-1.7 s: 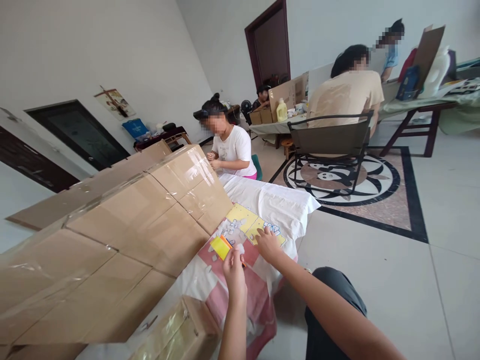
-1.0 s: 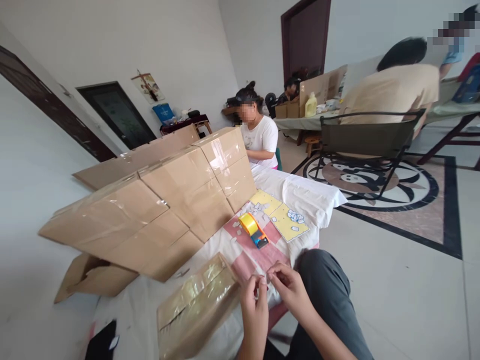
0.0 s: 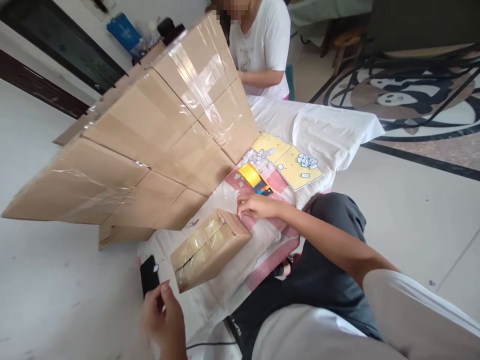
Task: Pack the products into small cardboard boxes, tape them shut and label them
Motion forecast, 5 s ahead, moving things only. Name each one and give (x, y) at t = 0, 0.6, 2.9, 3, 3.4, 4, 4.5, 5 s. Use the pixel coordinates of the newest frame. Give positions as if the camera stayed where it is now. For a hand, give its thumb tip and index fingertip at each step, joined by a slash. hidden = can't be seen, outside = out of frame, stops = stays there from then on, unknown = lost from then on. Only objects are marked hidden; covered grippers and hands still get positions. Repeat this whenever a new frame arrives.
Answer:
small cardboard box: (210, 249) (210, 248) (265, 213) (304, 191) (306, 114) (274, 106) stops
small cardboard box: (120, 236) (120, 236) (120, 236) (120, 236) (120, 236) (120, 236) (93, 237) (96, 232)
small white label sticker: (239, 213) (237, 215) hidden hidden hidden (251, 130) stops
left hand: (164, 287)/(166, 283) (182, 253)/(166, 243) unknown
right hand: (241, 214)/(237, 220) (242, 215)/(235, 222) (314, 227)/(310, 177) (363, 192)/(369, 155) (310, 121)/(340, 92) (192, 173)/(194, 166) (142, 235)/(140, 225) (122, 225)/(126, 218)

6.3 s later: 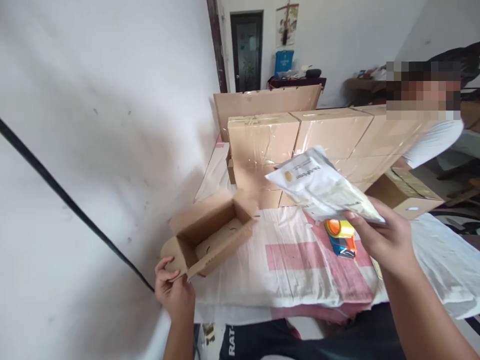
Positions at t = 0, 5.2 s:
tape dispenser with yellow tape roll: (341, 237) (373, 248)
small cardboard box: (211, 235) (264, 237)
left hand: (186, 264)/(179, 278) (384, 256)/(365, 264)
right hand: (343, 214)/(339, 203) (391, 243)/(359, 239)

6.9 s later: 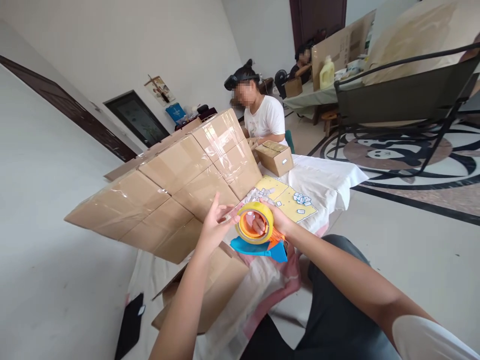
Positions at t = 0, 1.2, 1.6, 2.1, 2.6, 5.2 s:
tape dispenser with yellow tape roll: (258, 232) (251, 218) stops
small cardboard box: (206, 288) (206, 288) (206, 288) (203, 284) (213, 271) (202, 284)
strip of clear tape: (231, 212) (199, 243) (232, 251) (273, 238) (211, 266) (213, 259)
left hand: (238, 215)/(217, 192) (195, 248)/(185, 232) (234, 257)/(224, 241) (191, 289)/(175, 279) (205, 297)/(191, 272) (195, 297)/(203, 276)
right hand: (260, 195)/(264, 224) (232, 214)/(234, 210) (225, 254)/(225, 255) (270, 235)/(272, 246) (201, 288)/(215, 301) (198, 253)/(201, 252)

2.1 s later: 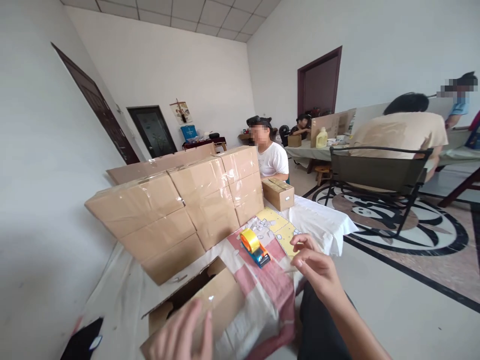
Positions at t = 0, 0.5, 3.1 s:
small cardboard box: (195, 310) (204, 297) (193, 310)
strip of clear tape: (289, 262) (238, 277) (209, 281)
left hand: (196, 307)/(183, 291) (201, 323)/(188, 291) (194, 319)/(204, 296)
right hand: (293, 256)/(292, 267) (244, 288)/(250, 307) (197, 271)/(200, 271)

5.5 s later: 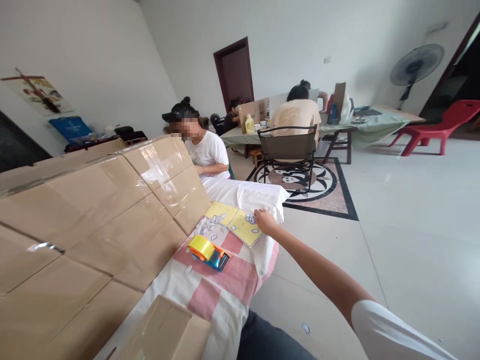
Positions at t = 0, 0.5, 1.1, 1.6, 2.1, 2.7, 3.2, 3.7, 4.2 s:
small cardboard box: (165, 335) (165, 335) (165, 335) (165, 335) (165, 335) (165, 335) (165, 335) outside outside
small white label sticker: hidden hidden hidden hidden (259, 216) (254, 259) (241, 301) (219, 284) (197, 308)
strip of clear tape: hidden hidden (144, 352) (144, 352) (144, 352) (144, 352) (144, 352) outside outside
right hand: (257, 218)/(255, 218) (260, 218)/(255, 220) (260, 220)/(257, 218) (261, 219)/(258, 217) (259, 215)/(259, 214) (256, 258)/(253, 259) (244, 301)/(246, 305) (212, 286)/(207, 289) (198, 310)/(193, 316)

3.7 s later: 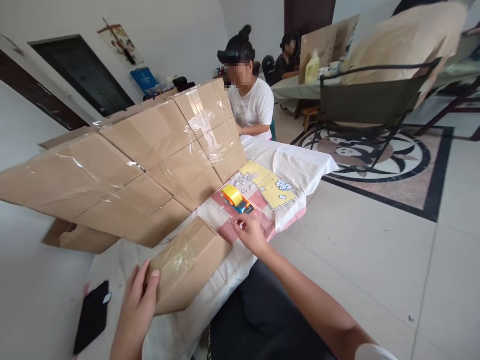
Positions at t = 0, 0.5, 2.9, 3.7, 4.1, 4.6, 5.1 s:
small cardboard box: (184, 265) (187, 264) (253, 142) hidden hidden hidden hidden
small cardboard box: (79, 238) (79, 238) (79, 238) (71, 224) (82, 217) (85, 217) (18, 265)
yellow snack box: (106, 229) (106, 229) (106, 229) (99, 226) (102, 219) (104, 219) (55, 245)
small white label sticker: (241, 224) (221, 240) hidden hidden hidden hidden hidden
left hand: (153, 269)/(145, 261) (158, 267)/(153, 256) (215, 265)/(218, 263) (80, 233)/(65, 225) (104, 222)/(98, 219) (105, 215)/(104, 219) (47, 267)/(61, 279)
right hand: (235, 224)/(231, 224) (223, 235)/(219, 237) (222, 152)/(225, 137) (82, 246)/(75, 235) (100, 230)/(102, 214) (96, 226)/(97, 217) (67, 267)/(61, 248)

